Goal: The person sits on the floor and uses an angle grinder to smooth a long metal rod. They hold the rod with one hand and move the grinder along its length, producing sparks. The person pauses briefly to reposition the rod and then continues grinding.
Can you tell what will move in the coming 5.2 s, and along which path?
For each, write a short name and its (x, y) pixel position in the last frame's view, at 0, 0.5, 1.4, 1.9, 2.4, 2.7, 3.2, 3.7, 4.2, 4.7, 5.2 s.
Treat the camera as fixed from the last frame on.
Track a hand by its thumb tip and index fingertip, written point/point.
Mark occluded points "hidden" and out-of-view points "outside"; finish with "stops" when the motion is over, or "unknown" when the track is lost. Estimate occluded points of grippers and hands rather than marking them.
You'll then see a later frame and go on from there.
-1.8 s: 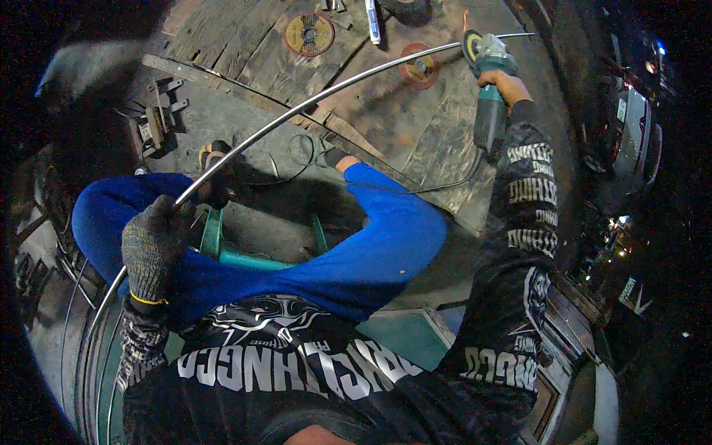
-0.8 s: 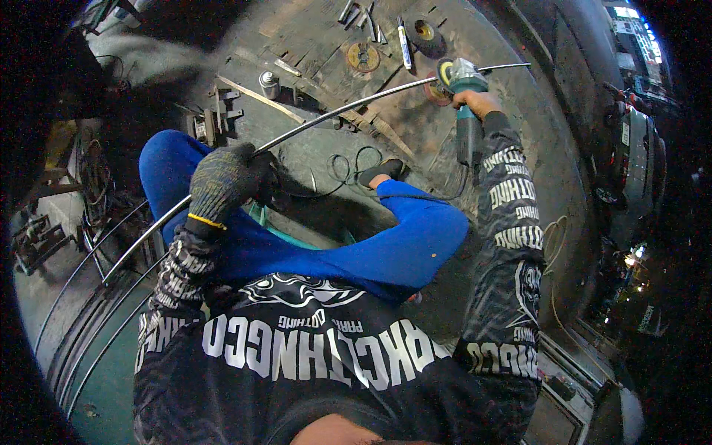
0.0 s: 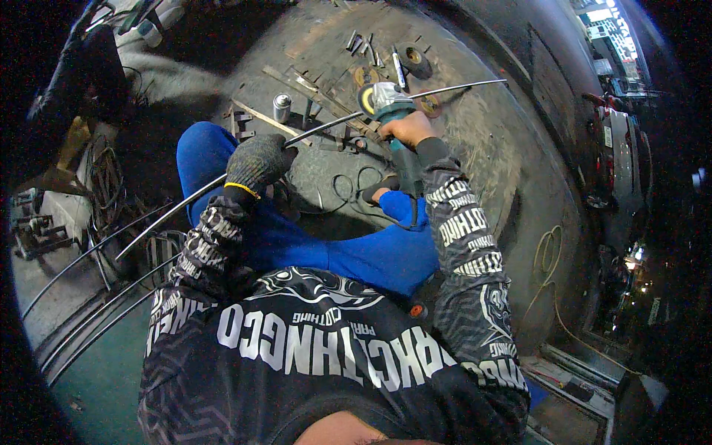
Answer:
long metal rod: (318, 129) (319, 128) (336, 127) (346, 126) (353, 130) (352, 127) (330, 127) (317, 129) (324, 119) (329, 124) (334, 130)
teal angle grinder: (400, 133) (377, 142) (438, 140) (462, 133) (492, 117) (491, 117) (446, 127) (398, 137) (377, 137) (413, 140) (447, 133)
left hand: (292, 149)/(277, 155) (298, 144)/(282, 145) (289, 163)/(271, 167) (284, 165)/(265, 172) (265, 171)/(247, 177) (266, 168)/(251, 171) (290, 154)/(273, 164) (301, 151)/(287, 146) (297, 141)/(283, 139) (291, 156)/(276, 152) (290, 162)/(271, 168)
right hand: (380, 130)/(400, 131) (356, 145)/(377, 131) (421, 134)/(434, 129) (448, 127)/(453, 127) (483, 110)/(478, 111) (481, 110)/(478, 111) (431, 124)/(441, 122) (379, 132)/(399, 133) (361, 137)/(387, 126) (394, 135)/(416, 131) (432, 132)/(440, 128)

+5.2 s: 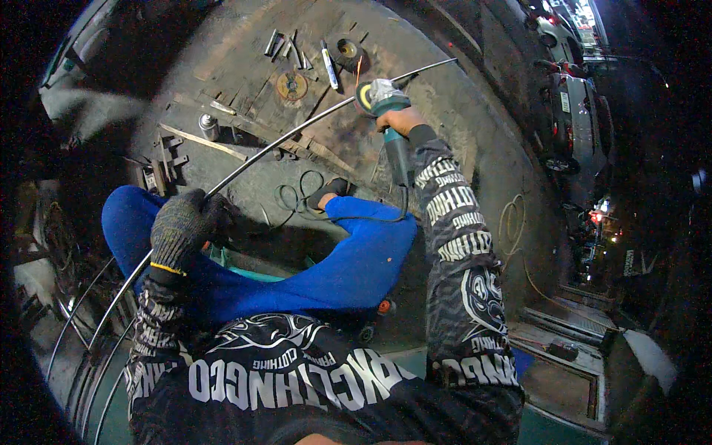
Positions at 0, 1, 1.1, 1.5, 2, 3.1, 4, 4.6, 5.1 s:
long metal rod: (260, 154) (275, 158) (279, 158) (263, 155) (252, 147) (252, 161) (280, 167) (267, 161) (252, 143)
teal angle grinder: (392, 129) (441, 106) (444, 105) (413, 110) (351, 136) (381, 149) (445, 108) (429, 109) (364, 142)
left hand: (218, 202)/(201, 209) (205, 212)/(192, 221) (208, 211)/(197, 216) (219, 206)/(205, 210) (222, 186)/(211, 188) (230, 197)/(217, 198) (217, 215)/(205, 211) (221, 203)/(205, 213) (232, 179)/(221, 176)
right hand: (374, 131)/(383, 124) (432, 98)/(427, 100) (430, 98)/(427, 100) (398, 104)/(402, 104) (327, 138)/(345, 127) (362, 148)/(376, 143) (435, 101)/(433, 104) (416, 101)/(415, 103) (341, 140)/(358, 131)

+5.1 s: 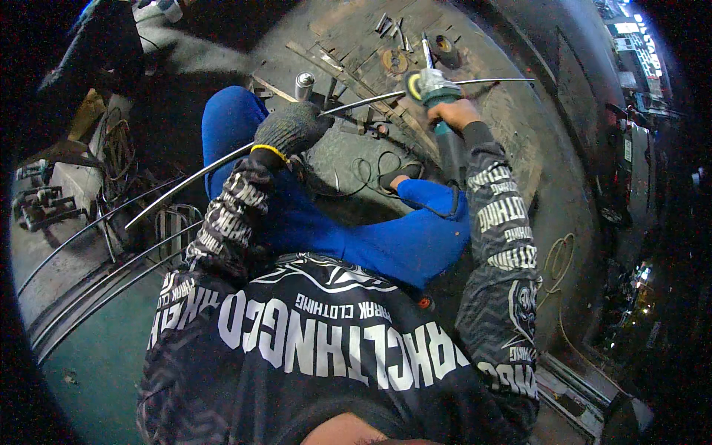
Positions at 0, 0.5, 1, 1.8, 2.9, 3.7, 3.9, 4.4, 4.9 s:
long metal rod: (343, 108) (337, 105) (341, 112) (363, 120) (369, 64) (369, 64) (361, 74) (353, 81) (350, 81)
teal angle grinder: (445, 125) (405, 130) (441, 125) (508, 115) (481, 103) (478, 113) (486, 118) (483, 112) (480, 109)
left hand: (329, 121)/(316, 119) (317, 124)/(312, 118) (321, 128)/(307, 127) (305, 136)/(289, 138) (455, 149)/(471, 108) (445, 126)/(465, 97) (346, 96)/(346, 57) (276, 101)/(267, 93) (262, 110)/(259, 92)
right hand: (427, 118)/(441, 115) (389, 128)/(412, 116) (423, 121)/(442, 117) (499, 105)/(497, 110) (470, 94)/(458, 93) (489, 99)/(481, 97) (496, 106)/(488, 101) (496, 99)/(484, 99) (493, 96)/(481, 95)

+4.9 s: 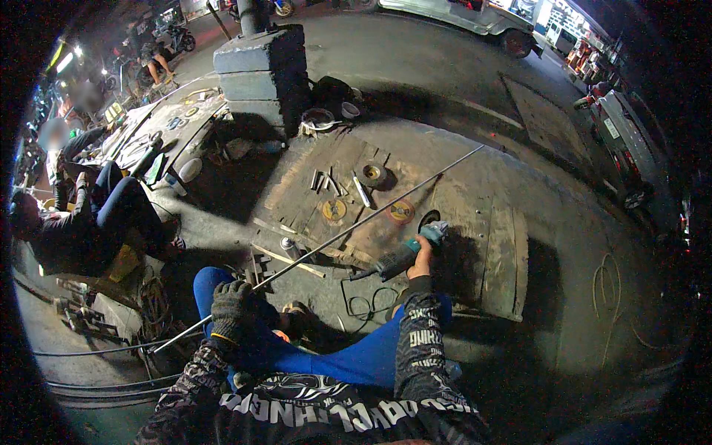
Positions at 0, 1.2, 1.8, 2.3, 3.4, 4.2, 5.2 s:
long metal rod: (317, 249) (316, 251) (321, 243) (318, 243) (328, 246) (334, 254) (343, 264)
left hand: (251, 299)/(247, 287) (252, 297)/(247, 287) (252, 291)/(249, 281) (252, 293)/(248, 281) (274, 304)/(264, 284) (277, 305)/(270, 287) (284, 311)/(277, 291)
right hand: (419, 234)/(414, 233) (416, 235)/(411, 232) (413, 237)/(407, 234) (400, 231)/(402, 230) (389, 243)/(437, 233) (436, 250)/(461, 246) (436, 274)/(456, 262)

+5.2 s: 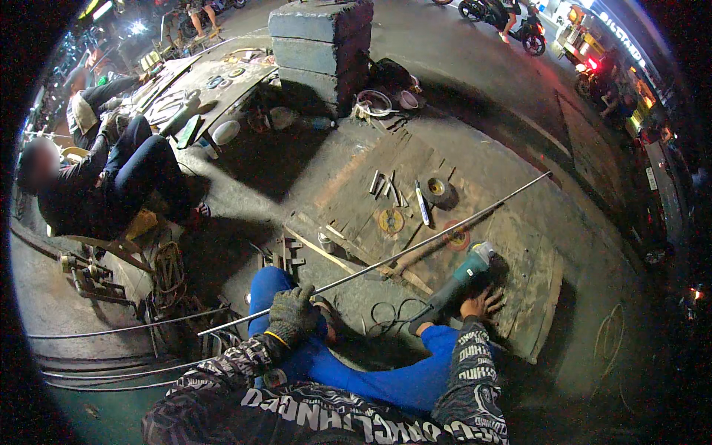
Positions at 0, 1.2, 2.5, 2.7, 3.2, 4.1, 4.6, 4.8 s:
long metal rod: (378, 265) (378, 268) (385, 257) (384, 251) (378, 253) stops
left hand: (314, 310)/(311, 289) (318, 312)/(312, 292) (309, 305)/(306, 284) (304, 299)/(302, 280) stops

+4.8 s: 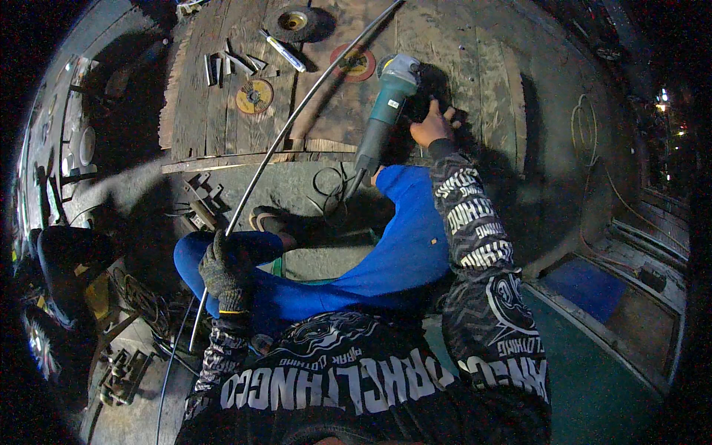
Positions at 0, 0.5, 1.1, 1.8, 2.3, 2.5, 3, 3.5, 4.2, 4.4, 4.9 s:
long metal rod: (278, 138) (279, 139) (276, 142) (255, 155) (293, 151) (289, 151) (278, 151) (290, 156) (287, 155) stops
left hand: (240, 248)/(220, 230) (239, 249)/(220, 231) (239, 252)/(218, 230) (241, 248)/(223, 233) (275, 216)/(261, 199) (275, 212)/(260, 196) (270, 212)/(251, 192) (279, 213)/(262, 195) (275, 215)/(258, 201) (268, 216)/(251, 200) (274, 216)/(256, 201)
right hand: (408, 125)/(434, 98) (407, 121)/(440, 100) (408, 121)/(441, 101) (395, 94)/(413, 67) (445, 91)/(458, 86) (458, 89)/(463, 87) (450, 89)/(458, 81) (487, 156)/(497, 136) (477, 164)/(475, 145) (469, 142)/(469, 134) (465, 174)/(465, 155)

